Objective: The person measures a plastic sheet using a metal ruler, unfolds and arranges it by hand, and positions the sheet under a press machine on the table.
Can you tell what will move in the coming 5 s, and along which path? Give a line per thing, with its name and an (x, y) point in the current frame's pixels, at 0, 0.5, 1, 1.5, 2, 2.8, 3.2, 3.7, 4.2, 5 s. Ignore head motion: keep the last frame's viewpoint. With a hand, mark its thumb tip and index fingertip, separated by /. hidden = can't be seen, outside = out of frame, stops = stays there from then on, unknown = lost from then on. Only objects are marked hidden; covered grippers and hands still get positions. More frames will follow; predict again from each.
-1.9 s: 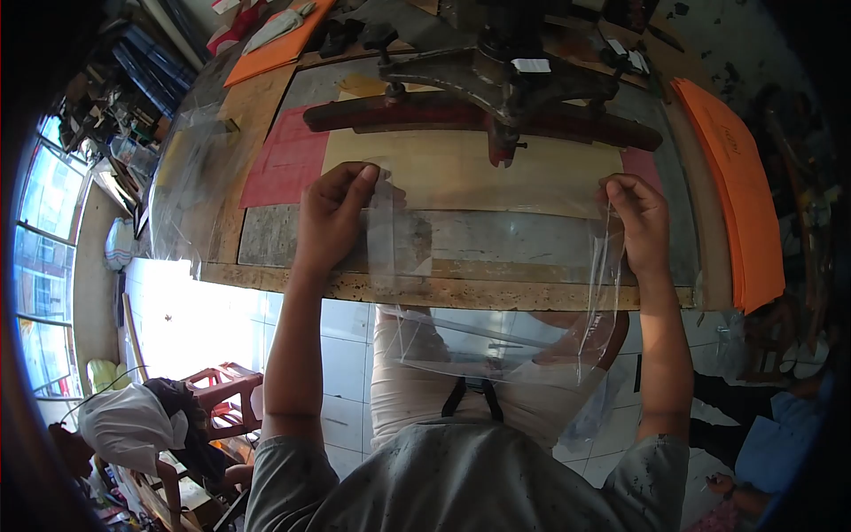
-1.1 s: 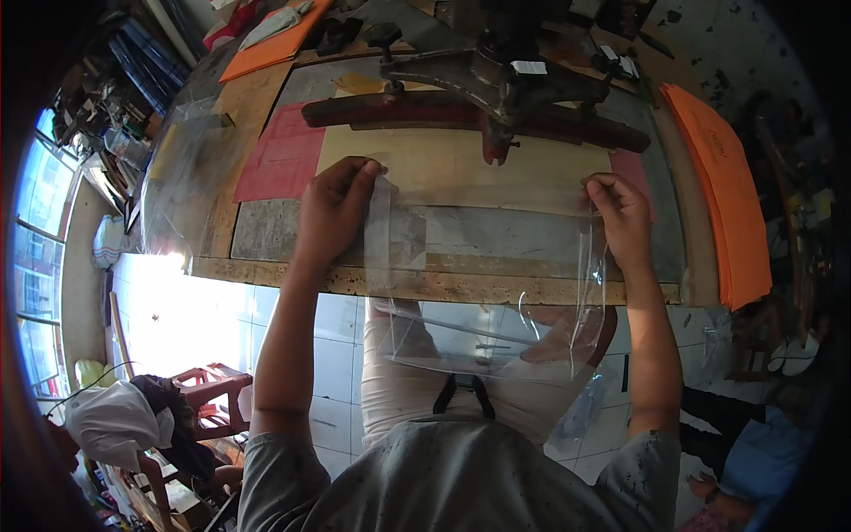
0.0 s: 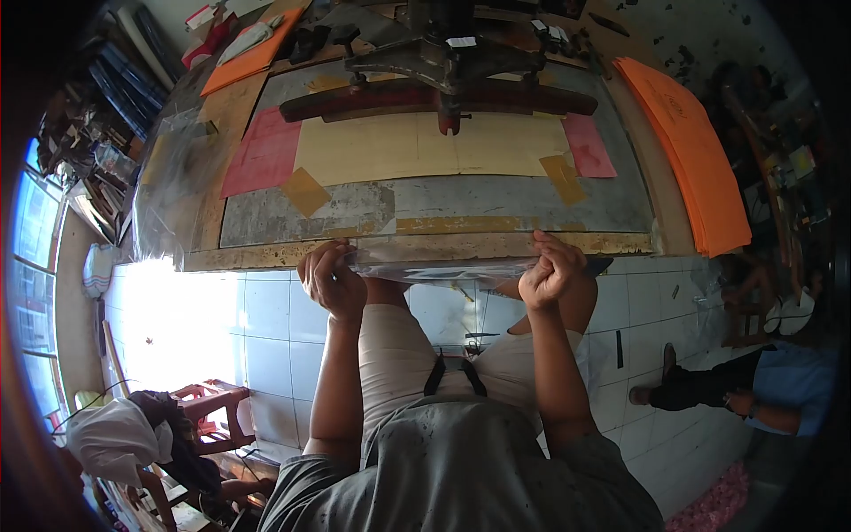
clear plastic sheet: (443, 263) (444, 345) (449, 362) (457, 355) (451, 334) (449, 310) (454, 245) (453, 221) (446, 211) (444, 206)
left hand: (333, 250)/(339, 247) (295, 270)/(306, 264) (281, 280)/(301, 268) (309, 272)/(326, 263) (316, 262)/(328, 251) (325, 246)/(334, 243) (355, 155)/(350, 160) (352, 145)/(350, 145) (357, 161)/(353, 146) (354, 159)/(349, 154)
right hand: (543, 253)/(544, 248) (579, 259)/(569, 254) (607, 263)/(591, 261) (619, 248)/(602, 247) (605, 240)/(591, 239) (591, 232)/(582, 230) (542, 145)/(546, 149) (527, 138)/(531, 133) (524, 138)/(528, 139) (529, 148)/(528, 138)

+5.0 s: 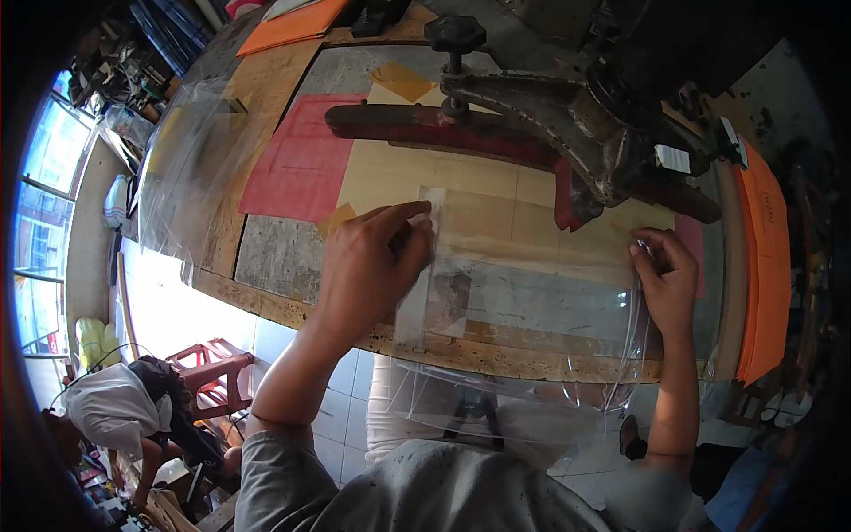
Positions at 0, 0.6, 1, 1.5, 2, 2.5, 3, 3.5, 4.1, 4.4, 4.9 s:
clear plastic sheet: (529, 314) (529, 310) (527, 308) (525, 309) (525, 309) (525, 309) (524, 308) (532, 318) (541, 323) (549, 308) (554, 299)
left hand: (428, 228)/(421, 211) (421, 226)/(419, 210) (419, 222)/(423, 205) (415, 220)/(421, 202) (431, 234)/(423, 213) (420, 220)/(422, 208) (418, 215)/(421, 201) (421, 221)/(424, 206) (424, 207)/(426, 197) (441, 181)/(443, 170) (443, 178)/(446, 167)
right hand: (638, 250)/(640, 235) (638, 247)/(638, 248) (635, 249)/(637, 247) (634, 248)/(637, 247) (634, 247)/(637, 248) (634, 247)/(637, 248) (633, 247)/(638, 245) (636, 248)/(647, 241) (647, 254)/(643, 239) (653, 236)/(651, 225) (653, 234)/(653, 219)

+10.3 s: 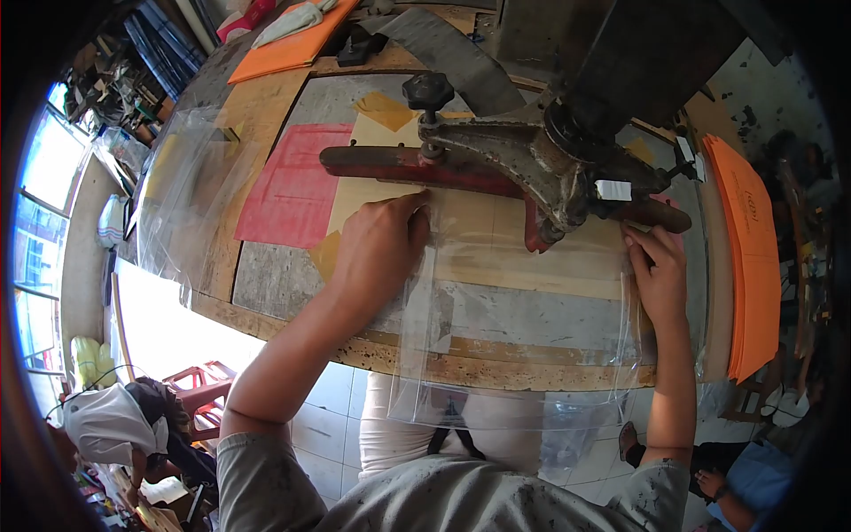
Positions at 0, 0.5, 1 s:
left hand: (425, 214)/(420, 200) (423, 212)/(420, 199) (424, 231)/(423, 207)
right hand: (633, 243)/(628, 225) (635, 245)/(630, 227) (637, 266)/(634, 249)

